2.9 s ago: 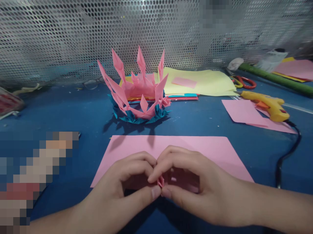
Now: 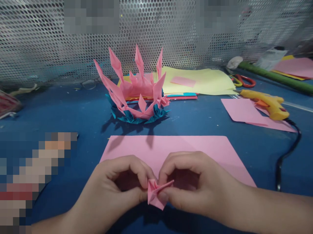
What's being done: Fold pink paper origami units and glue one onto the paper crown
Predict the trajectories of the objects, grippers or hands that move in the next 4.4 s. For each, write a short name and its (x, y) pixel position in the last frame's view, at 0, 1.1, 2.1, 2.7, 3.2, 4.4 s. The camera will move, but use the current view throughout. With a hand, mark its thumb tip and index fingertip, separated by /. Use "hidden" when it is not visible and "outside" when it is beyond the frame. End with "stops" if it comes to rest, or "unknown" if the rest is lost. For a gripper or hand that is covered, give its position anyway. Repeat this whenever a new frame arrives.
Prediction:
small pink origami flower: (157, 194) (155, 167) (151, 173) (150, 163) (146, 172) (153, 164)
left hand: (157, 186)/(153, 196) (154, 172)/(164, 170) (152, 175)/(177, 161) (155, 162)/(149, 141) (150, 155)/(150, 173) (154, 165)/(164, 154)
right hand: (158, 197)/(161, 194) (157, 169)/(159, 177) (152, 172)/(157, 176) (162, 173)/(152, 174) (159, 175)/(154, 185) (162, 165)/(157, 174)

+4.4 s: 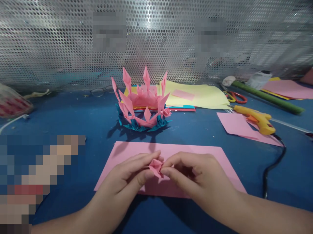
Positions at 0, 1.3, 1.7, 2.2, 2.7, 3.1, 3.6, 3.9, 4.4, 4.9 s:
small pink origami flower: (156, 168) (156, 186) (158, 168) (159, 172) (160, 187) (160, 181) (159, 167) (157, 168) (159, 181) (159, 193)
left hand: (157, 169)/(167, 160) (169, 198)/(160, 183) (164, 177)/(169, 176) (161, 174)/(154, 205) (165, 185)/(153, 214) (160, 178)/(149, 172) (160, 180)/(161, 163) (160, 175)/(164, 168) (167, 176)/(160, 198) (166, 177)/(152, 214)
right hand: (164, 169)/(160, 177) (171, 202)/(161, 193) (165, 164)/(163, 171) (169, 171)/(166, 177) (174, 199)/(163, 188) (175, 197)/(164, 183) (178, 184)/(164, 173) (169, 168)/(166, 174) (173, 183)/(165, 183) (178, 202)/(162, 188)

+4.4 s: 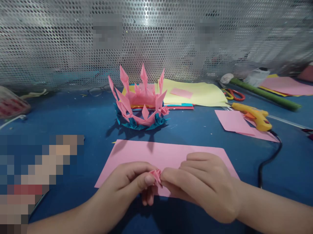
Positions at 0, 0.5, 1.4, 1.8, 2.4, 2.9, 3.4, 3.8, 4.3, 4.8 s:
small pink origami flower: (156, 177) (156, 189) (154, 172) (158, 187) (153, 182) (149, 167) (151, 172) stops
yellow hot glue gun: (254, 114) (254, 114) (254, 113) (255, 100) (287, 67) (228, 104) (196, 139) (193, 145) (198, 143) (196, 143)
left hand: (164, 173)/(158, 194) (162, 173)/(150, 210) (161, 179)/(156, 163) (164, 197)/(168, 188) (159, 184)/(164, 186) (155, 171)/(157, 165) (156, 175)/(163, 167) (156, 176)/(163, 170) (157, 175)/(164, 167) (157, 176)/(161, 174)
right hand: (170, 179)/(163, 179) (174, 197)/(159, 184) (249, 104)/(250, 101) (260, 88)/(257, 85) (266, 74)/(262, 72) (211, 117)/(222, 106) (196, 139)/(197, 137) (192, 141)/(193, 142) (192, 140)/(196, 141) (193, 137)/(195, 139)

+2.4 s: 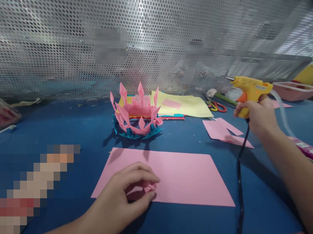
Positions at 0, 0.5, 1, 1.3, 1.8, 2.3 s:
small pink origami flower: (150, 187) (145, 174) (148, 178) stops
yellow hot glue gun: (251, 89) (209, 118) (186, 147) (184, 152) (187, 150) (186, 150)
left hand: (155, 189)/(159, 191) (151, 177)/(153, 172) (152, 181)/(158, 173) (152, 182)/(158, 176) (153, 182)/(159, 173) (153, 182)/(156, 180)
right hand: (238, 94)/(235, 92) (196, 128)/(204, 119) (186, 147)/(187, 145) (183, 149)/(184, 149) (183, 148)/(186, 148) (184, 145)/(185, 147)

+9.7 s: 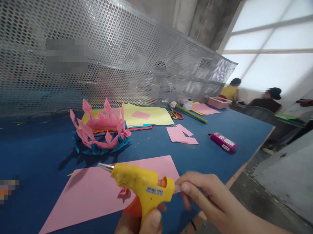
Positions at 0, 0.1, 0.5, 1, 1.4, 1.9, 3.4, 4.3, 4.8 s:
small pink origami flower: (124, 193) (124, 193) (124, 193) (124, 193) (119, 179) (114, 166) stops
yellow hot glue gun: hidden hidden (147, 165) (154, 150) (157, 135) (158, 142) (154, 151) stops
right hand: (180, 181)/(177, 196) (192, 184)/(188, 175) (147, 179)/(148, 183) (145, 165)/(150, 165) (148, 142)/(147, 141) (152, 155)/(153, 152) (149, 159)/(149, 159) stops

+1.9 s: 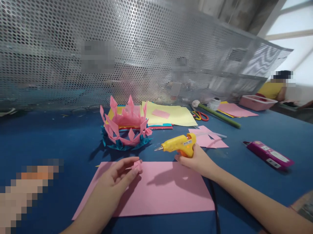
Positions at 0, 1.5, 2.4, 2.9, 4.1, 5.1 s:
yellow hot glue gun: (181, 144) (177, 155) (177, 156) (177, 156) (182, 160) (181, 164)
left hand: (140, 163)/(139, 160) (145, 170)/(144, 166) (144, 168)/(143, 166) (148, 163)/(144, 157) (145, 172)/(140, 169) (143, 174)/(135, 170)
right hand: (174, 158)/(175, 156) (172, 163)/(171, 163) (172, 161)/(172, 161) (172, 161)/(173, 163) (174, 162)/(171, 158) (173, 164)/(170, 162)

